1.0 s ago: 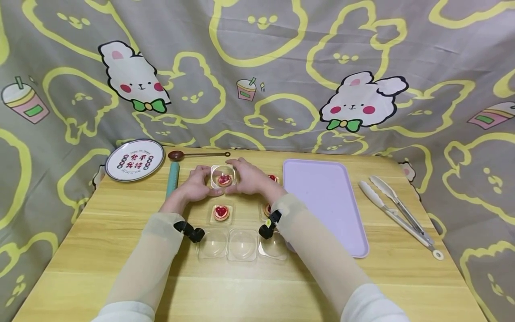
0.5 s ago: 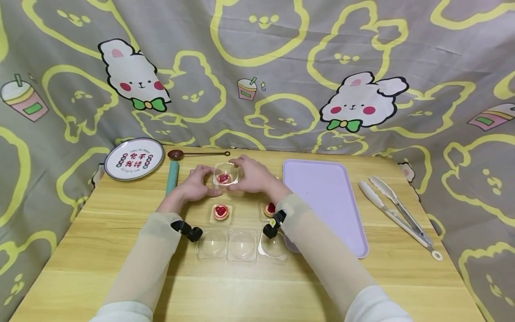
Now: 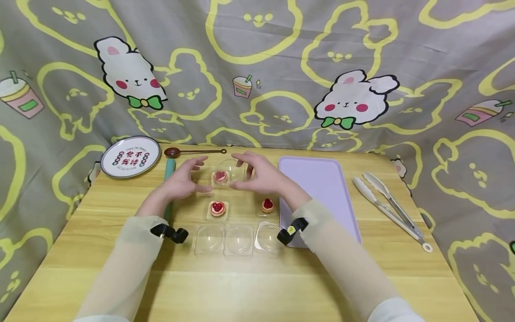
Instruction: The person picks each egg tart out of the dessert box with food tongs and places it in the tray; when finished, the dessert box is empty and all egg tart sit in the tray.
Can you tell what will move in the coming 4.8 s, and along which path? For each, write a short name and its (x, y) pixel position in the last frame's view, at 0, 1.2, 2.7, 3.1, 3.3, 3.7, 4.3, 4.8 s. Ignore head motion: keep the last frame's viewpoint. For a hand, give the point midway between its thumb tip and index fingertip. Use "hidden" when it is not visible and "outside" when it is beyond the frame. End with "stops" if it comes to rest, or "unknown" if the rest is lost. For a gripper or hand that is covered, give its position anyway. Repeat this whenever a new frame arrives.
clear plastic dome lid: (222, 173) (250, 199) (238, 207) (221, 207) (204, 219) (186, 228) (173, 232) (176, 233)
left hand: (209, 172) (240, 198) (231, 207) (213, 209) (193, 219) (176, 227) (165, 233) (165, 234)
right hand: (231, 170) (253, 193) (247, 206) (229, 206) (209, 215) (191, 224) (181, 235) (185, 239)

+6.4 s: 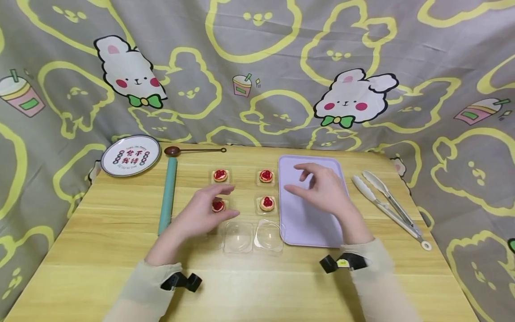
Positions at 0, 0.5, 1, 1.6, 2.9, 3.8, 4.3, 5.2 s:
white and steel food tongs: (390, 206) (390, 206) (390, 206) (392, 203) (392, 196) (355, 188) (330, 190) (303, 197)
left hand: (236, 200) (258, 199) (264, 200) stops
right hand: (291, 178) (339, 181) (381, 190) (392, 207) (395, 200) (354, 194) (332, 195) (303, 201)

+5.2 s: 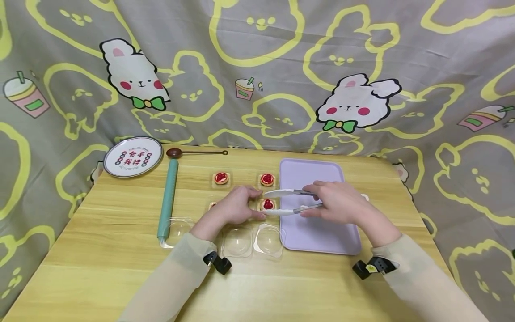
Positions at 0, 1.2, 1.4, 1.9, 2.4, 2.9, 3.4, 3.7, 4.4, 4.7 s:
white and steel food tongs: (303, 201) (300, 201) (301, 200) (314, 192) (331, 183) (331, 181) (331, 180) (331, 179) (322, 172) (314, 171)
egg tart with red topping: (268, 206) (268, 206) (269, 205) (280, 193) (298, 183) stops
left hand: (264, 205) (264, 205) (265, 205) (264, 205) (264, 205) (264, 205) (264, 205) (264, 205) (262, 181) (264, 176)
right hand: (304, 205) (301, 205) (303, 205) (317, 197) (335, 188) (335, 182) (335, 182) (337, 180) (324, 173) (315, 171)

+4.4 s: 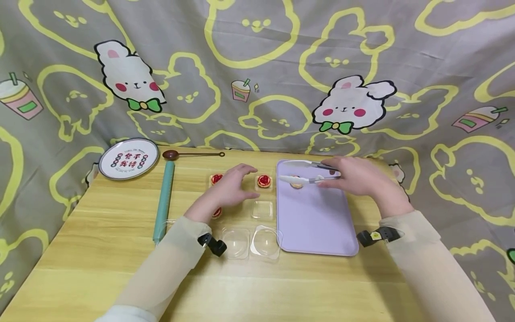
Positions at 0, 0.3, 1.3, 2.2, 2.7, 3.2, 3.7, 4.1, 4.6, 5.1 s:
white and steel food tongs: (319, 173) (310, 172) (294, 175) (297, 173) (321, 170) (344, 175) (352, 181) (352, 183) (355, 179) (333, 170)
egg tart with red topping: (264, 181) (264, 181) (264, 181) (266, 175) (286, 170) (311, 173) (319, 181) (320, 183) stops
left hand: (258, 182) (261, 177) (263, 179) (263, 179) (263, 179) (263, 179) (263, 179) (263, 179) (263, 179) (246, 165)
right hand: (320, 174) (311, 172) (295, 180) (299, 177) (321, 171) (347, 175) (355, 187) (356, 191) (359, 182) (337, 171)

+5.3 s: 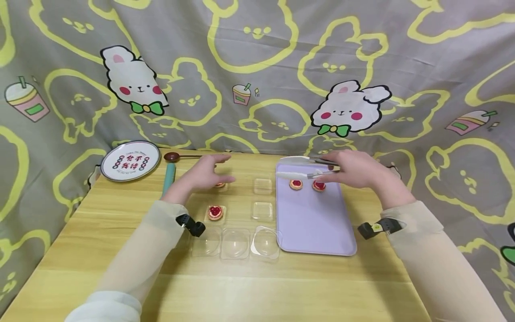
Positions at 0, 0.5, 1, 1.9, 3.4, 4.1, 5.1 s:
white and steel food tongs: (316, 168) (286, 167) (265, 169) (249, 172) (268, 169) (311, 178) (332, 201)
egg tart with red topping: (220, 183) (220, 183) (220, 183) (220, 183) (237, 174) (279, 180) (301, 202)
left hand: (232, 166) (213, 174) stops
right hand: (319, 169) (288, 167) (267, 168) (249, 174) (269, 171) (316, 181) (337, 205)

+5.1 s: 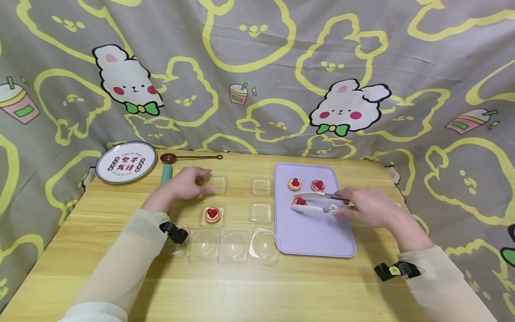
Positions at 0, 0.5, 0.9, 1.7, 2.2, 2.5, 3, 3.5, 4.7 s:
white and steel food tongs: (331, 202) (332, 202) (334, 200) (320, 196) (299, 195) (284, 195) (260, 197) (243, 202) (240, 204)
left hand: (211, 179) (211, 180) (211, 179) (204, 203) (207, 213) stops
right hand: (336, 206) (337, 207) (339, 204) (325, 200) (301, 200) (288, 198) (263, 199) (246, 203) (244, 207)

